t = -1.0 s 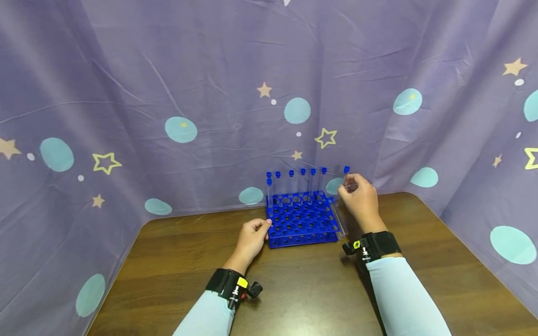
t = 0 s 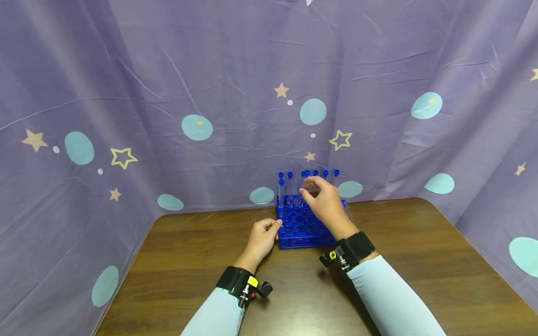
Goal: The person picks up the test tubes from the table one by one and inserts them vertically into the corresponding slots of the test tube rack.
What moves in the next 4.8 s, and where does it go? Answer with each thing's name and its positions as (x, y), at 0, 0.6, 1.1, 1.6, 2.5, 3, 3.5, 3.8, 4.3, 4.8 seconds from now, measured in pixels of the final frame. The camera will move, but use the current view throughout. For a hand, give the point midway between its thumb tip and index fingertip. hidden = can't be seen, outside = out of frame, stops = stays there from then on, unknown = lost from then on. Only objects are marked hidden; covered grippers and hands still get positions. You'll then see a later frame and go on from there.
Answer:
clear test tube with blue cap: (303, 189) (293, 191) stops
right hand: (297, 186) (287, 189) (286, 192) (286, 195) (320, 194) (342, 202) (342, 211) (344, 212) (346, 215) (349, 217)

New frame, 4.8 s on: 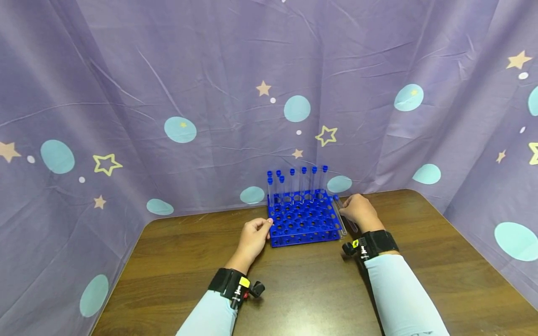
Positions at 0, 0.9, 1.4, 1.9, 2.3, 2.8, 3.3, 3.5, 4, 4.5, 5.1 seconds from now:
clear test tube with blue cap: (343, 216) (345, 201) (343, 185) (344, 178) (328, 176) (297, 186) (292, 192) stops
right hand: (340, 213) (337, 196) (338, 182) (337, 175) (322, 175) (292, 184) (287, 190) (287, 193) (288, 195) (295, 193) (320, 185)

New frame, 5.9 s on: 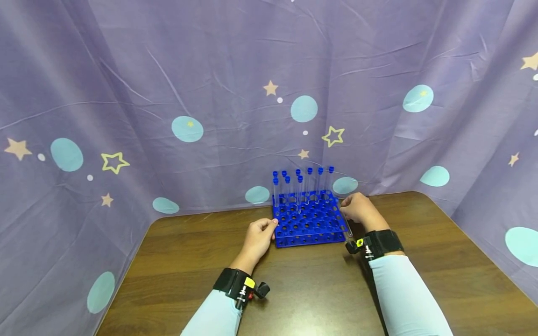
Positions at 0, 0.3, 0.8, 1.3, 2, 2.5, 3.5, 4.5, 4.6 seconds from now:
clear test tube with blue cap: (346, 218) (347, 218) (348, 217) (348, 217) (348, 216) (349, 209) (342, 177) (315, 187) (313, 189)
right hand: (336, 209) (337, 211) (340, 214) (340, 214) (339, 214) (340, 204) (336, 175) (309, 183) (308, 185)

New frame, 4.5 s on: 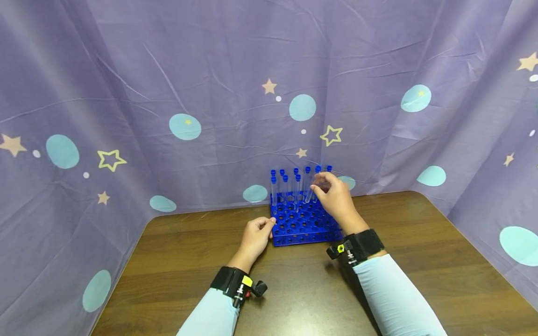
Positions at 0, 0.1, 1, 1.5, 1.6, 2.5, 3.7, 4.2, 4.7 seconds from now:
clear test tube with blue cap: (342, 220) (342, 220) (342, 220) (342, 220) (342, 220) (342, 220) (343, 220) (343, 219) (344, 209)
right hand: (307, 182) (306, 184) (302, 190) (306, 193) (308, 192) (335, 187) (330, 210) (331, 211) (334, 198)

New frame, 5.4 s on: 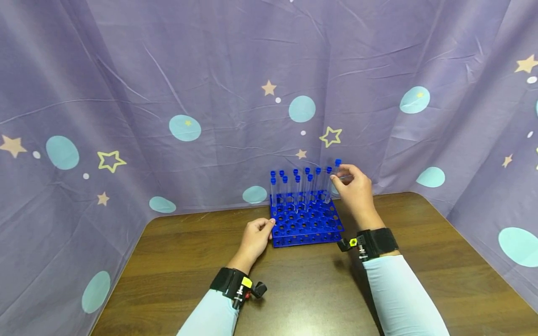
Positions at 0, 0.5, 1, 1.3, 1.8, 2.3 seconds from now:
clear test tube with blue cap: (332, 181) (323, 187) (319, 194) stops
right hand: (329, 172) (319, 178) (316, 186) (314, 187) (314, 189) (321, 186)

